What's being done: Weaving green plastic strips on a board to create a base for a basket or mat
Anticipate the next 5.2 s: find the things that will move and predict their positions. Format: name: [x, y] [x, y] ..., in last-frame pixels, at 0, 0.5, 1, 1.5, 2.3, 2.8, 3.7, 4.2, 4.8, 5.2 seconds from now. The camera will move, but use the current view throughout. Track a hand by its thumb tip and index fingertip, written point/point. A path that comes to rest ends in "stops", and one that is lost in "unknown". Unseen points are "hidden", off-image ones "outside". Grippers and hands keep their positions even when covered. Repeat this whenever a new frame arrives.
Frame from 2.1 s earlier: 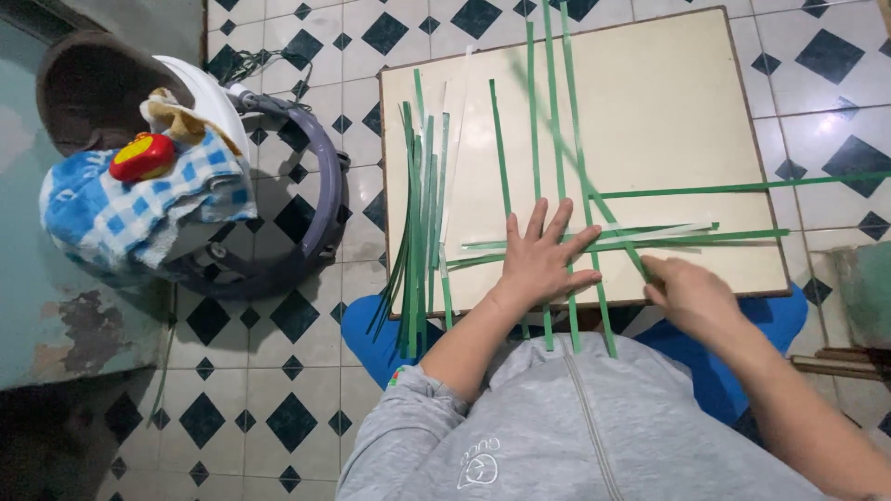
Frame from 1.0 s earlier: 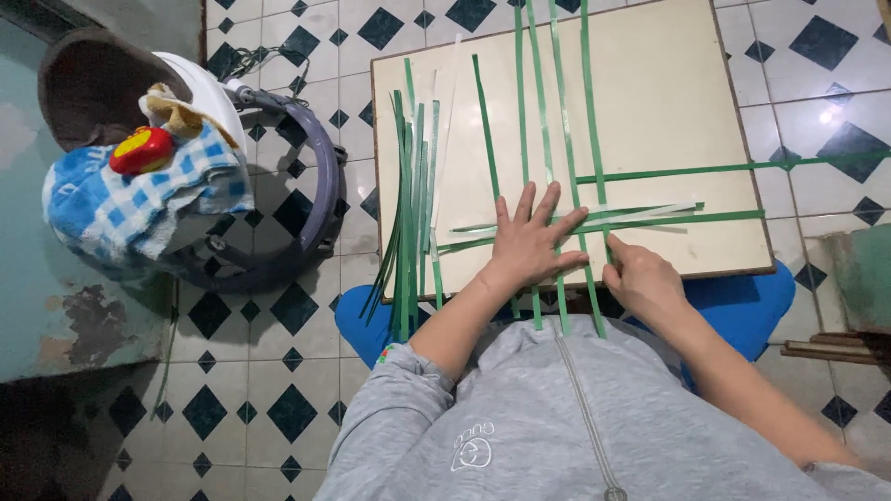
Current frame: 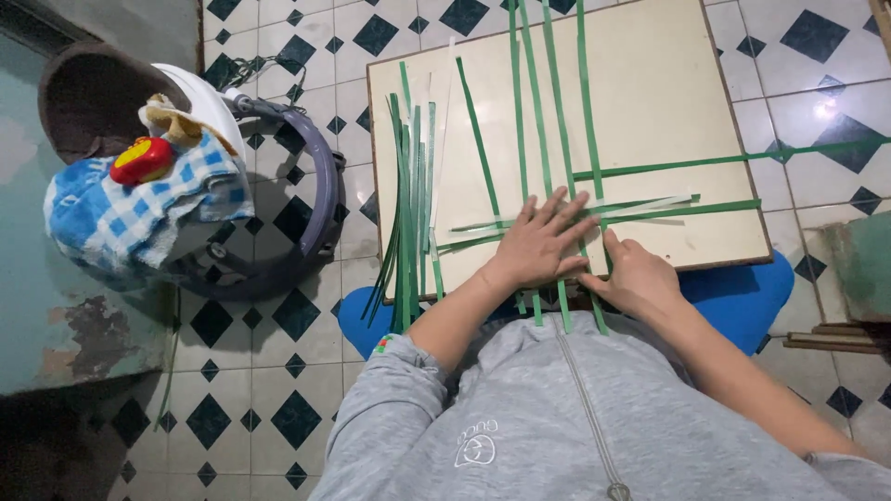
long green plastic strip: [728, 159] [728, 159] [728, 159] [728, 159] [738, 152] [719, 151] [733, 155] [735, 156] [744, 168] [727, 162]
green plastic strip: [593, 150] [596, 151] [584, 129] stops
left hand: [592, 262]/[601, 218] [589, 283]/[613, 233] [585, 297]/[606, 246] [591, 283]/[590, 251] [589, 289]/[615, 241] stops
right hand: [579, 277]/[610, 236] [594, 278]/[612, 246] [603, 244]/[601, 223] [491, 225]/[484, 222] [652, 166]/[640, 157] [633, 175]/[628, 174] [633, 184]/[628, 179] [631, 178]/[627, 179] [641, 173]/[632, 170] [621, 189]/[609, 183]

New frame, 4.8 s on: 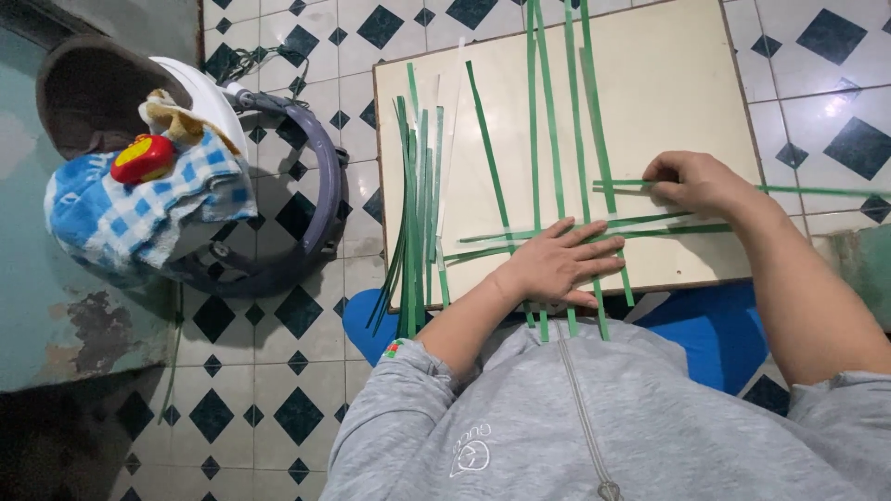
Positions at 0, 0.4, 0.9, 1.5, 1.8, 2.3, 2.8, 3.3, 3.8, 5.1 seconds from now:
long green plastic strip: [763, 188] [746, 181] [737, 175] [724, 201] [723, 223] [718, 224] [702, 183] [702, 193] [717, 191] [696, 199]
right hand: [655, 188]/[645, 184] [634, 204]/[621, 197] [632, 182]/[618, 170] [572, 190]/[572, 187] [590, 190]/[588, 180] [783, 248]/[785, 234] [769, 176]/[764, 174] [770, 195]/[765, 182] [619, 189]/[623, 177] [557, 207]/[557, 200]

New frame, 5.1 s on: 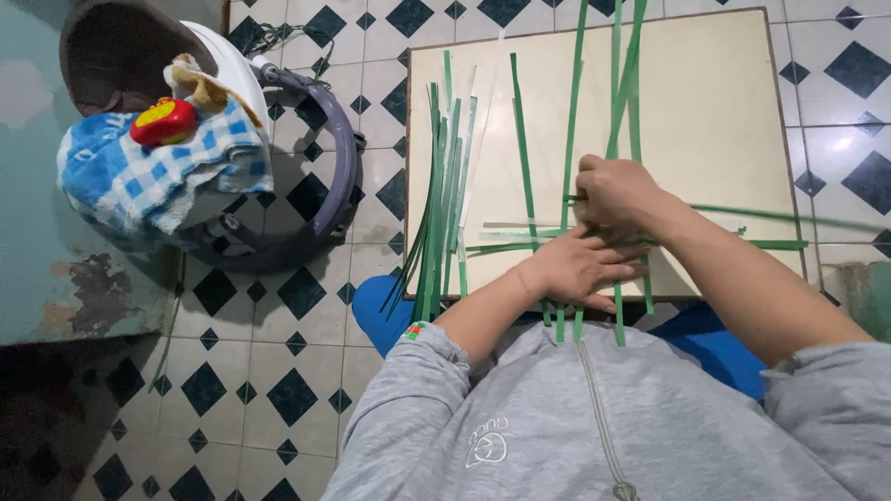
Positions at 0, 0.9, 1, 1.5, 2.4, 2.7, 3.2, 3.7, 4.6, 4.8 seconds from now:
long green plastic strip: [731, 210] [692, 190] [690, 189] [654, 205] [638, 210] [648, 204] stops
left hand: [623, 315]/[641, 274] [614, 310]/[648, 265] [614, 309]/[647, 265] [615, 309]/[647, 265] [618, 307]/[648, 263] [619, 310]/[650, 264] [627, 315]/[642, 267] [639, 311]/[621, 274] [718, 298]/[714, 251] [690, 293]/[696, 247]
right hand: [584, 207]/[585, 200] [729, 188]/[727, 178] [728, 191]/[722, 183] [668, 210]/[659, 204] [653, 210]/[646, 208] [594, 196]/[590, 192] [531, 187]/[531, 172] [532, 189]/[523, 170] [536, 252]/[520, 185] [541, 245]/[520, 182]

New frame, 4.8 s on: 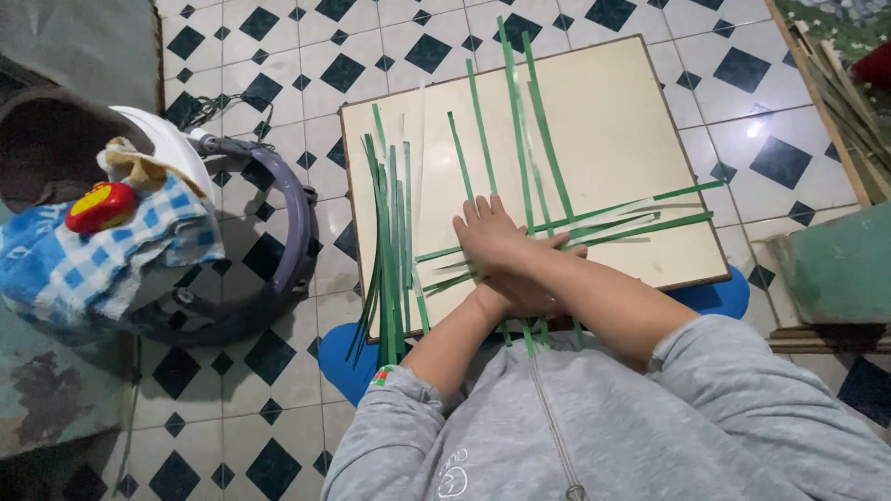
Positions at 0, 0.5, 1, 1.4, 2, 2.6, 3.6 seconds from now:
left hand: [615, 298]/[616, 255] [594, 310]/[602, 259] [574, 320]/[586, 268] [567, 321]/[582, 271] [570, 319]/[572, 279] [572, 317]/[577, 275] [567, 319]/[580, 269]
right hand: [486, 275]/[457, 220] [487, 261]/[452, 222] [528, 238]/[516, 206] [569, 229]/[560, 203] [479, 256]/[463, 230] [482, 264]/[458, 226] [488, 213]/[494, 210]

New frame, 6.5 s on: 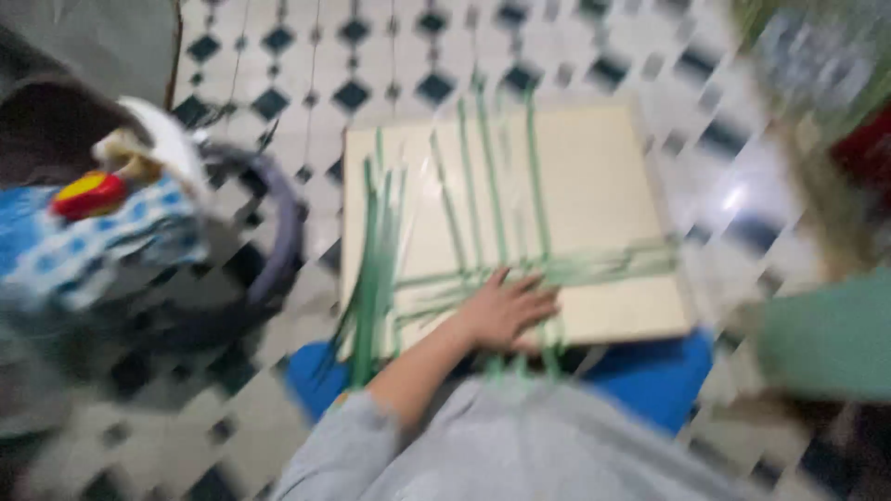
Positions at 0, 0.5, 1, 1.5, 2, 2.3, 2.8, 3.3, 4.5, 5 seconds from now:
left hand: [539, 352]/[556, 307] [546, 348]/[565, 303] [550, 345]/[564, 302] [548, 345]/[563, 302] [553, 358]/[550, 316] [553, 353]/[537, 315] [530, 342]/[519, 318] [554, 355]/[565, 314] stops

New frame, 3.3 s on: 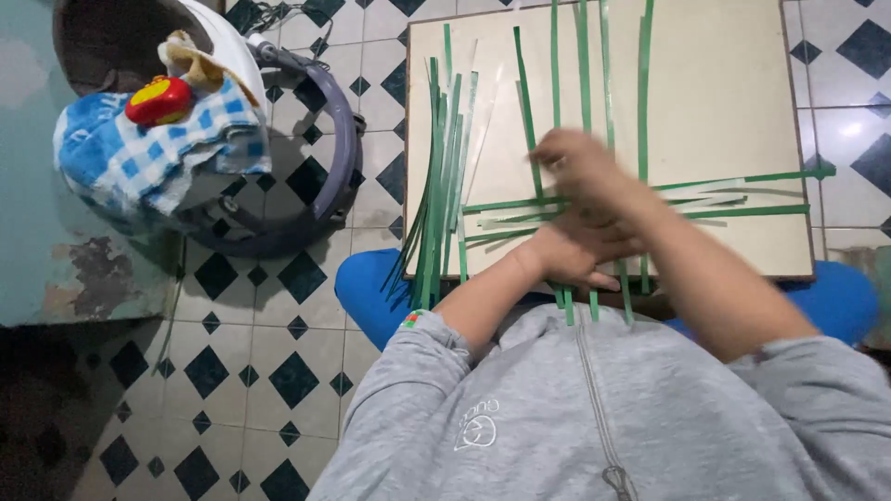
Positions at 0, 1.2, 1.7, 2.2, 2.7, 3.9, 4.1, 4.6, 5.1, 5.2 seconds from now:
green plastic strip: [610, 139] [610, 139] [610, 139] [610, 139] [610, 139] [610, 139] [610, 139] [631, 143] [629, 127] [629, 127]
green plastic strip: [588, 128] [588, 128] [588, 128] [588, 128] [588, 128] [588, 128] [588, 128] [588, 128] [601, 146] [598, 144]
white plastic strip: [487, 125] [487, 125] [487, 125] [478, 120] [468, 96] [804, 161] [811, 150] [805, 163] [760, 202] [753, 190]
right hand: [538, 168]/[531, 164] [566, 175]/[556, 173] [503, 154]/[493, 155] [475, 163]/[470, 159] [476, 130]/[488, 126] [685, 173]/[669, 179] [669, 171]/[659, 169] [615, 182]/[615, 172] [619, 183]/[603, 164] [604, 189]/[588, 168]

